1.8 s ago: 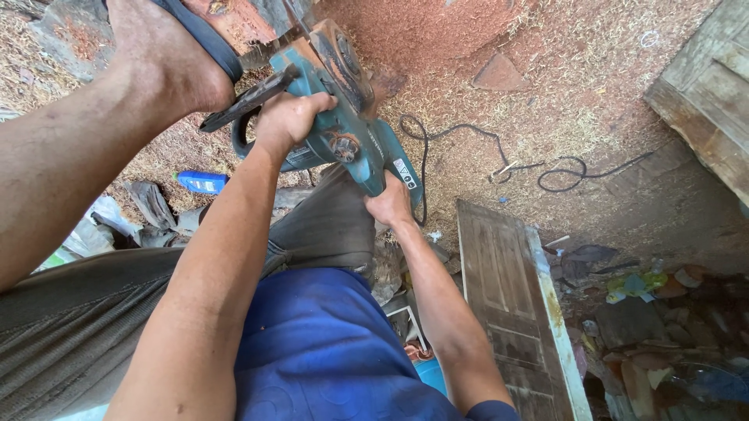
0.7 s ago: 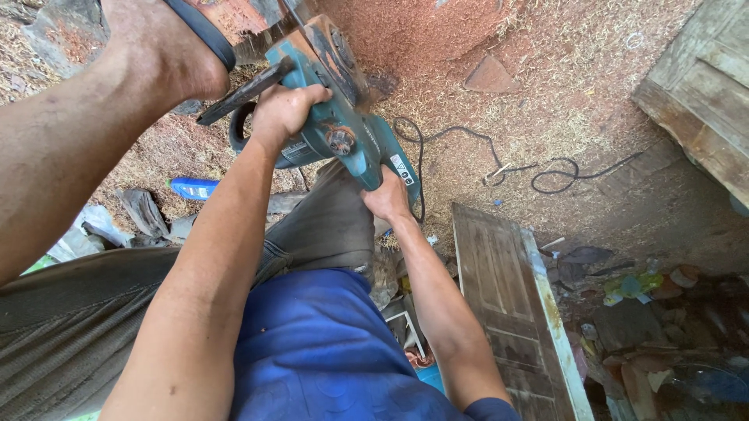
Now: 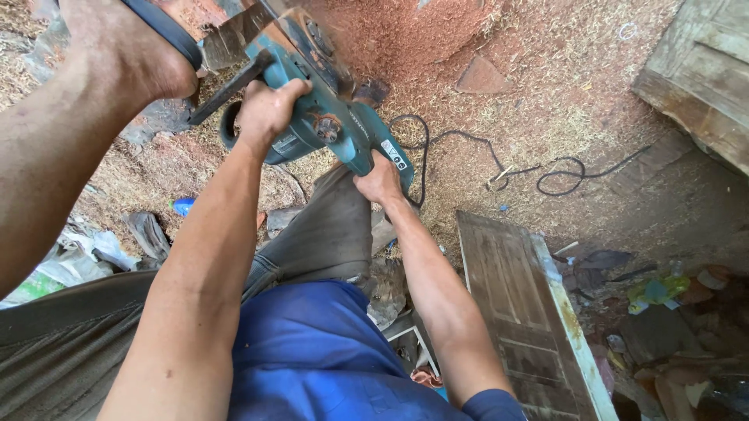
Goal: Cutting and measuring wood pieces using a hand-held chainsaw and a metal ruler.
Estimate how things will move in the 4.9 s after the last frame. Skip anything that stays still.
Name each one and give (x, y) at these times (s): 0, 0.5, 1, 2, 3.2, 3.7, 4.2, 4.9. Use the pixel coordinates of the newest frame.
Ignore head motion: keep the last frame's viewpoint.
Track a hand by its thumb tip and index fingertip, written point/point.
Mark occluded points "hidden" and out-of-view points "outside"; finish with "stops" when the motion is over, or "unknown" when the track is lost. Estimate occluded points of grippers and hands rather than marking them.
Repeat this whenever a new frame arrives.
teal electric chainsaw: (316, 108) (337, 150) (413, 171) outside outside stops
reddish wood block with grey bark: (211, 16) (211, 16) outside outside outside outside (6, 250) (41, 230)
left hand: (307, 84)/(298, 91) (360, 166)/(350, 142) (190, 73)/outside (1, 194)/outside outside/(47, 126) outside (20, 172)/(99, 133) (63, 125)/(144, 139)
right hand: (359, 179)/(365, 159) (339, 185)/(322, 167) (428, 176)/(422, 183) outside (22, 247)/(75, 112) (22, 293)/(71, 153) (131, 286)/(65, 179) (144, 277)/(135, 164)

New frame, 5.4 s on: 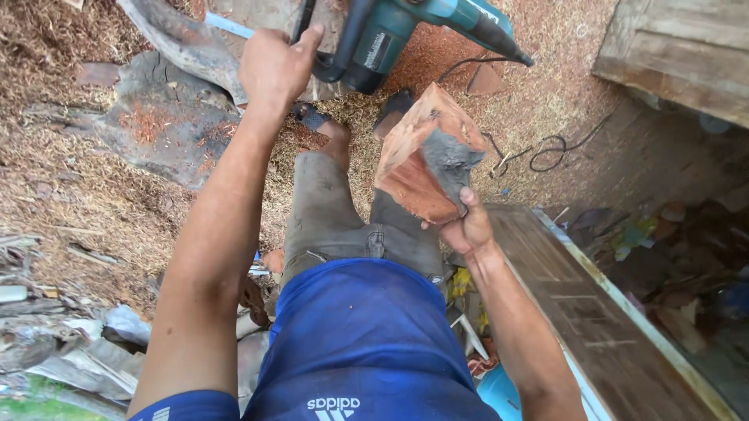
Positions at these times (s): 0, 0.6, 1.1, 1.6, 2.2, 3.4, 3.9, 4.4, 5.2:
teal electric chainsaw: (398, 23) outside outside outside outside outside outside outside (511, 74)
reddish wood block with grey bark: (431, 154) (430, 153) (384, 142) (239, 117) (240, 22) (240, 22) (240, 22) (240, 22) (390, 17)
metal ruler: (231, 26) (259, 15) (249, 73) (240, 187) (203, 91) hidden hidden (246, 68) (337, 1)
left hand: (322, 30)/(300, 66) (278, 67)/(278, 20) (256, 83)/(261, 73) (226, 128)/(236, 119) (211, 79)/(204, 75) unknown
right hand: (465, 194)/(438, 171) (475, 180)/(440, 171) (419, 142)/(404, 154) (264, 100)/(281, 99) (328, 23)/outside unknown

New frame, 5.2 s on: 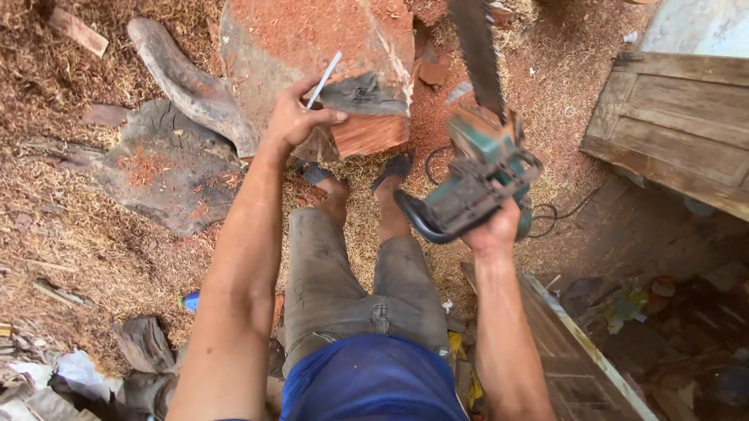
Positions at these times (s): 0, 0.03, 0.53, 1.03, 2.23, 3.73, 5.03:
teal electric chainsaw: (486, 170) (495, 183) (476, 264) (484, 235) (487, 210) (494, 218) (483, 170)
reddish wood block with grey bark: (365, 111) (373, 109) (386, 80) (376, 93) (387, 76) stops
metal ruler: (324, 80) (332, 79) (390, 64) (387, 85) (343, 117) hidden (525, 107)
left hand: (343, 120)/(321, 79) (349, 116)/(330, 76) (371, 88)/(350, 62) (359, 83)/(348, 105) (346, 105)/(334, 105) unknown
right hand: (497, 181)/(481, 164) (506, 191)/(492, 177) (512, 258)/(512, 268) (516, 237)/(512, 241) (511, 213)/(507, 221) (507, 219)/(504, 228) (556, 252)/(550, 253)

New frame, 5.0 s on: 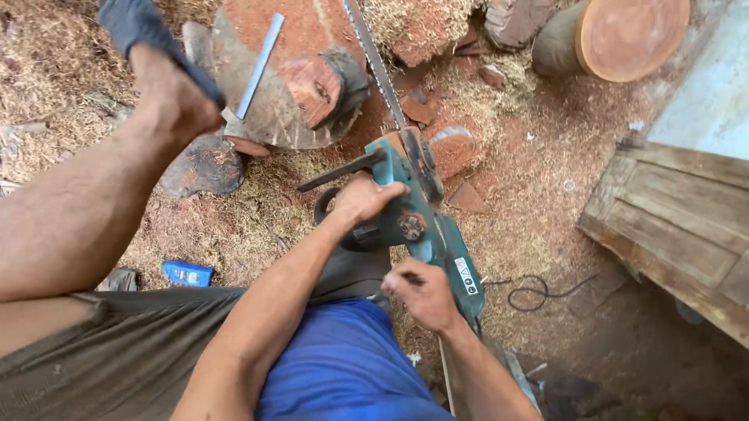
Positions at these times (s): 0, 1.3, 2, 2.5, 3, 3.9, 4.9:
teal electric chainsaw: (404, 205) (380, 186) (378, 185) (373, 182) (374, 181) (377, 186) (378, 188)
left hand: (404, 192)/(376, 203) (392, 181)/(368, 173) (388, 178)/(363, 176) (383, 167)/(362, 173) (386, 167)/(363, 172) (388, 177)/(367, 178) (388, 179)/(371, 188)
right hand: (383, 277)/(387, 281) (410, 248)/(417, 241) (415, 244)/(419, 236) stops

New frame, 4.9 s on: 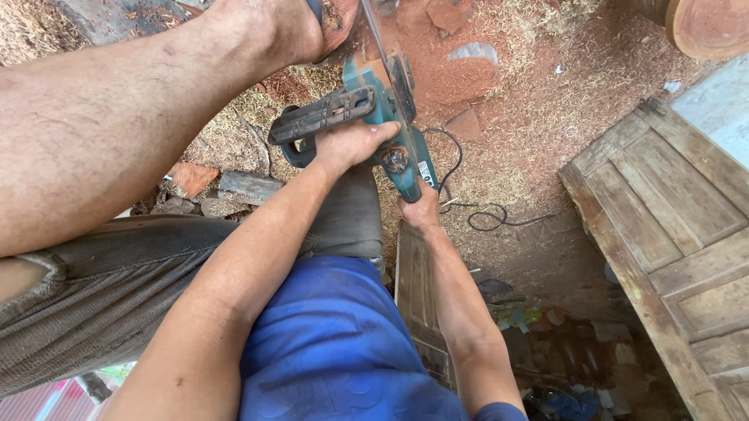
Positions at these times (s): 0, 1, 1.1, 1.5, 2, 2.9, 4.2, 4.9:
teal electric chainsaw: (380, 123) (376, 121) (376, 121) (375, 118) (373, 118) (371, 110) (370, 98) (368, 94)
left hand: (398, 129)/(373, 124) (388, 110)/(360, 108) (387, 109)/(358, 108) (386, 111)/(364, 119) (384, 113)/(367, 115) (385, 102)/(367, 105) (385, 81)/(360, 94) (385, 74)/(364, 83)
right hand: (403, 197)/(405, 184) (402, 211)/(406, 195) (402, 211)/(406, 195) (399, 202)/(403, 188) (394, 194)/(396, 177) (394, 190)/(397, 172) (396, 184)/(401, 171) (397, 183)/(402, 173)

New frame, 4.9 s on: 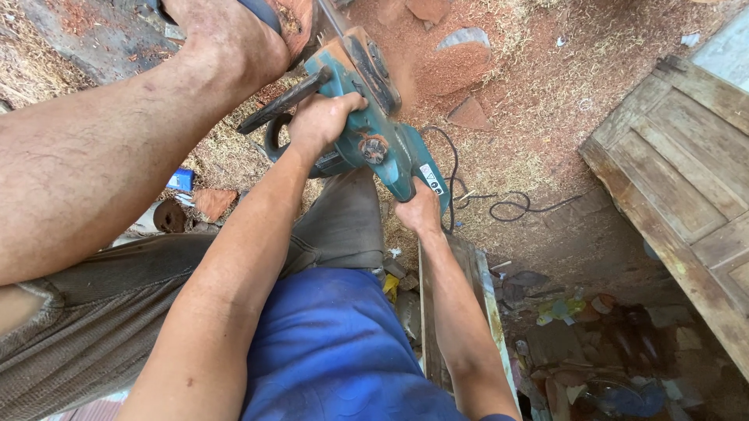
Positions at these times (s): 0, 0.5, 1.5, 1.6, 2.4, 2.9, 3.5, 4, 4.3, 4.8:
left hand: (363, 103)/(349, 112) (362, 100)/(346, 107) (371, 106)/(351, 113) (372, 106)/(352, 112) (370, 100)/(352, 108) (367, 96)/(348, 102) (364, 89)/(349, 99) (368, 89)/(349, 100) (364, 87)/(349, 94) (364, 95)/(351, 102)

